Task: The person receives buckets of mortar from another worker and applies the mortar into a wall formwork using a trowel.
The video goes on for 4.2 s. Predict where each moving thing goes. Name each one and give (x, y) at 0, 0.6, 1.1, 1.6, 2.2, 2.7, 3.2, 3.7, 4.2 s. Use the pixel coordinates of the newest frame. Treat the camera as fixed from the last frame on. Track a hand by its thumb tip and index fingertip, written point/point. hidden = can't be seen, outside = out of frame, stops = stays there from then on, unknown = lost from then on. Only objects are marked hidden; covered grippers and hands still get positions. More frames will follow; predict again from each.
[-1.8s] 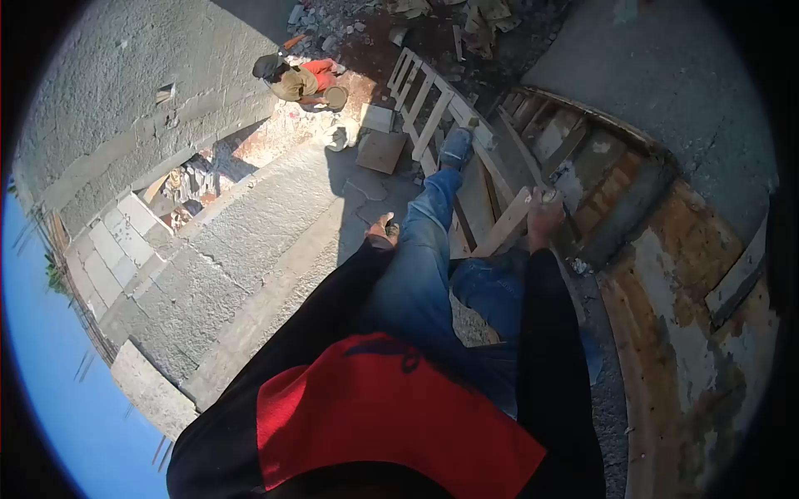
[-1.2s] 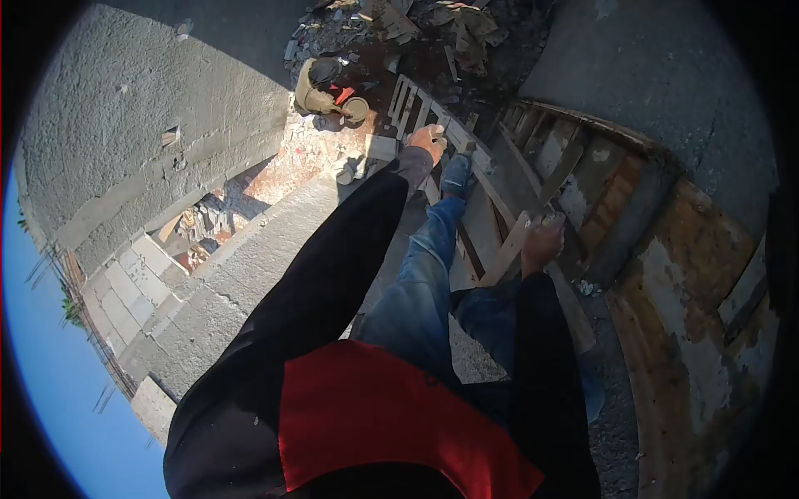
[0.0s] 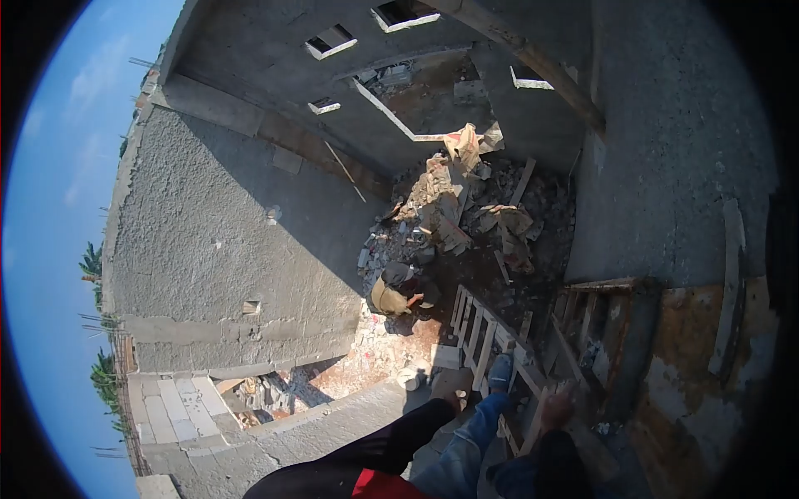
round mortar bucket: (427, 293) (427, 293) (427, 293) (427, 293) (427, 293) (415, 334) (430, 345) (448, 434) outside
wooden-handled steel trowel: (564, 362) (567, 359) (576, 350) (577, 355) (573, 357) (575, 359) (570, 358) (599, 347) (601, 444)
left hand: (467, 398)/(466, 393) (497, 358)/(493, 348) (467, 372)/(467, 366) (466, 354)/(463, 346) (444, 360)/(441, 356) (426, 355)/(405, 347) (441, 358)/(437, 369) (470, 398)/(462, 402) (534, 497)/(509, 494)
right hand: (553, 387)/(568, 383) (555, 384)/(569, 383) (559, 382)/(571, 381) (561, 384)/(574, 380) (560, 382)/(572, 380) (557, 379)/(568, 376) (559, 382)/(569, 383) (576, 384)/(589, 384) (552, 486)/(559, 485)

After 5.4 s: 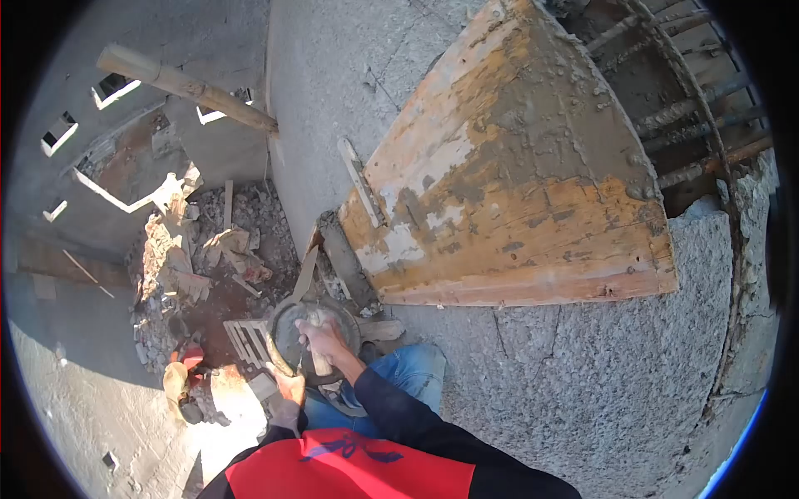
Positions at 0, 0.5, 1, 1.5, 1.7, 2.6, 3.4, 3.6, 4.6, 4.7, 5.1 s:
round mortar bucket: (312, 339) (317, 343) (320, 341) (318, 340) (317, 340) (263, 348) (296, 350) (294, 351) stops
wooden-handled steel trowel: (307, 287) (310, 299) (350, 326) (343, 344) (343, 343) (367, 409) (342, 336) (311, 341) (588, 289) (409, 331) (318, 360)
left hand: (309, 361)/(282, 354) (311, 369)/(297, 357) (308, 369)/(297, 354) (310, 366)/(308, 356) (311, 364)/(304, 350) (254, 370)/(247, 353) (280, 367)/(270, 347) (282, 373)/(271, 352) (266, 364)/(258, 342) (270, 367)/(263, 350) (278, 372)/(265, 349)
right hand: (298, 320)/(305, 321) (305, 321)/(317, 319) (363, 324)/(365, 321) (356, 342)/(362, 339) (356, 340)/(361, 336) (485, 432)/(497, 393) (368, 343)/(375, 345) (328, 355)/(335, 354) (644, 369)/(624, 359) (490, 366)/(495, 354) (340, 362)/(347, 362)

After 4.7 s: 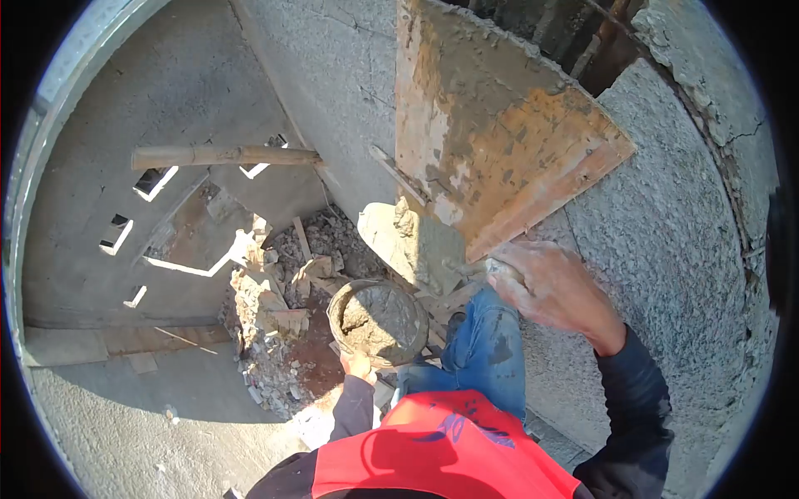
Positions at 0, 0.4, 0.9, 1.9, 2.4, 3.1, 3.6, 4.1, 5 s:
round mortar bucket: (377, 324) (378, 323) (377, 332) (366, 335) (375, 328) (379, 345) (377, 328) (381, 322) (376, 346)
wooden-handled steel trowel: (431, 256) (404, 328) (387, 334) (477, 177) (393, 330) (394, 319) (530, 74) (401, 303) (392, 316)
left hand: (366, 347)/(359, 335) (372, 346)/(359, 331) (365, 358)/(352, 340) (355, 361)/(341, 346) (368, 353)/(355, 338) (362, 352)/(352, 336) (364, 347)/(351, 331) (373, 346)/(362, 331) (365, 336)/(353, 315)
right hand: (499, 267)/(508, 260) (422, 324)/(429, 324) (419, 339)/(425, 333) (550, 222)/(560, 206) (396, 332)/(399, 331) (474, 335)/(475, 308) (635, 133)/(640, 166) (415, 309)/(417, 305) (478, 332)/(491, 307)

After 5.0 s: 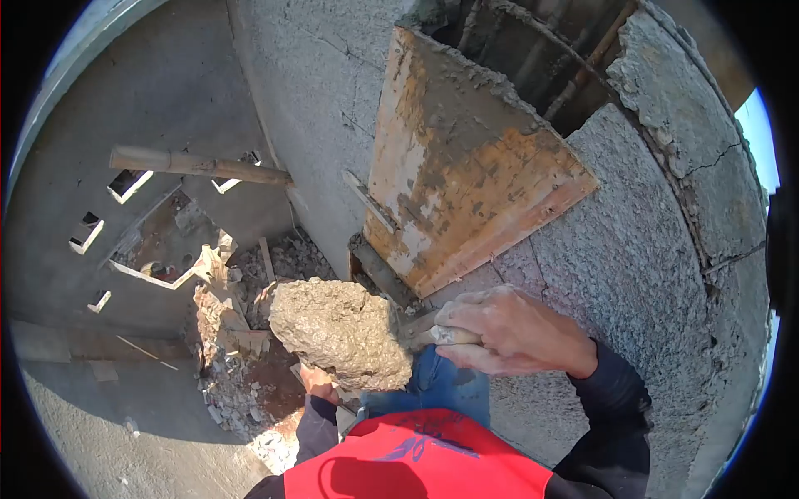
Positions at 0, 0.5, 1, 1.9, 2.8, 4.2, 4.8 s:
round mortar bucket: (343, 368) (344, 342) (347, 344) (347, 372) (353, 332) (354, 315) (360, 329)
wooden-handled steel trowel: (368, 334) (512, 81) (367, 328) (367, 328) (399, 300) (528, 87) (394, 315)
left hand: (332, 358)/(321, 337) (324, 364)/(312, 345) (340, 368)/(326, 349) (327, 355)/(314, 337) (338, 359)/(328, 342) (332, 345)/(320, 318) (342, 350)/(334, 332)
right hand: (450, 349)/(462, 327) (599, 138)/(618, 162) (383, 336)/(384, 331) (440, 351)/(444, 327) (427, 308)/(433, 304) (619, 144)/(609, 187) (411, 320)/(416, 318)

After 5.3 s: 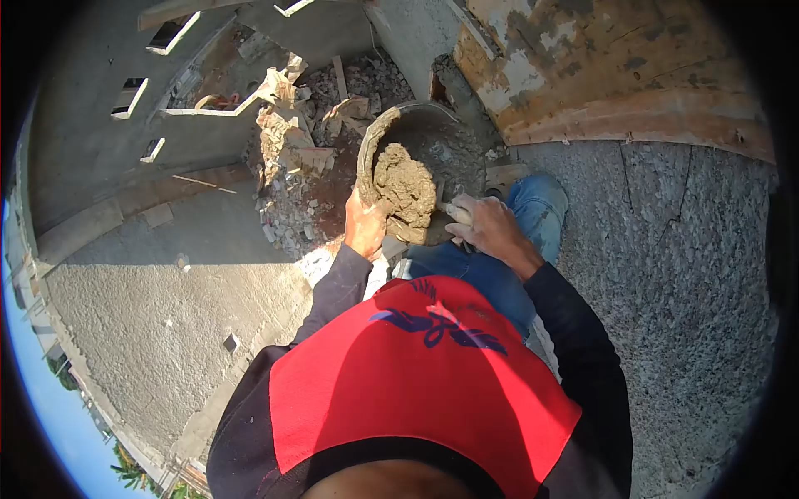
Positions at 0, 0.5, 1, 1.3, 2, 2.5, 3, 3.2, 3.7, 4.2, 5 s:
round mortar bucket: (421, 172) (427, 166) (432, 161) (430, 164) (431, 164) (433, 157) (434, 151) (428, 143) (404, 153) (376, 189) (361, 221)
wooden-handled steel trowel: (422, 200) (526, 278) hidden (508, 152) (441, 188) (668, 456) (625, 25) (443, 164) hidden hidden (454, 124)
left hand: (391, 201)/(385, 171) (393, 184)/(383, 155) (401, 187)/(395, 155) (401, 189)/(396, 165) (390, 195)/(388, 162) (379, 178)/(372, 147) (395, 176)/(390, 143) (391, 170)/(379, 138) (377, 177)/(364, 149) (356, 207)/(349, 193) (355, 244)/(353, 240)
right hand: (453, 224)/(462, 212) (663, 410)/(672, 309) unknown

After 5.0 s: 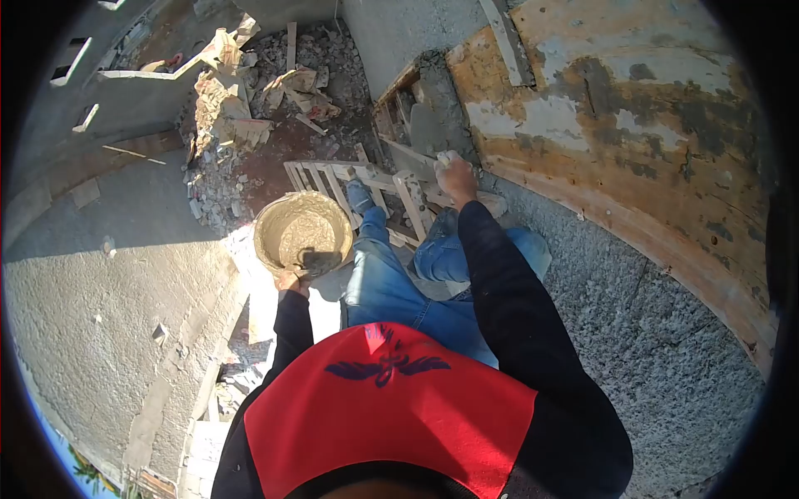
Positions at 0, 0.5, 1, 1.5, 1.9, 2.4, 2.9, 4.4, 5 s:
round mortar bucket: (303, 236) (316, 230) (329, 212) (360, 195) (381, 210) (400, 204) (423, 187) (468, 206) (452, 203)
wooden-handled steel trowel: (432, 137) (445, 125) (376, 195) (397, 154) (388, 228) (465, 258) hidden outside (725, 332)
left hand: (297, 264)/(293, 257) (308, 258)/(306, 250) (311, 240)/(303, 228) (337, 231)/(316, 201) (346, 257)/(336, 210) (340, 276)/(324, 213) (362, 237)/(352, 180) (360, 264)/(360, 205) (384, 256)/(379, 195)
right hand: (435, 166)/(444, 161) (449, 151)/(460, 147) (413, 231)/(416, 215) (436, 180)/(440, 173) (419, 244)/(415, 224) (536, 327)/(551, 288) unknown

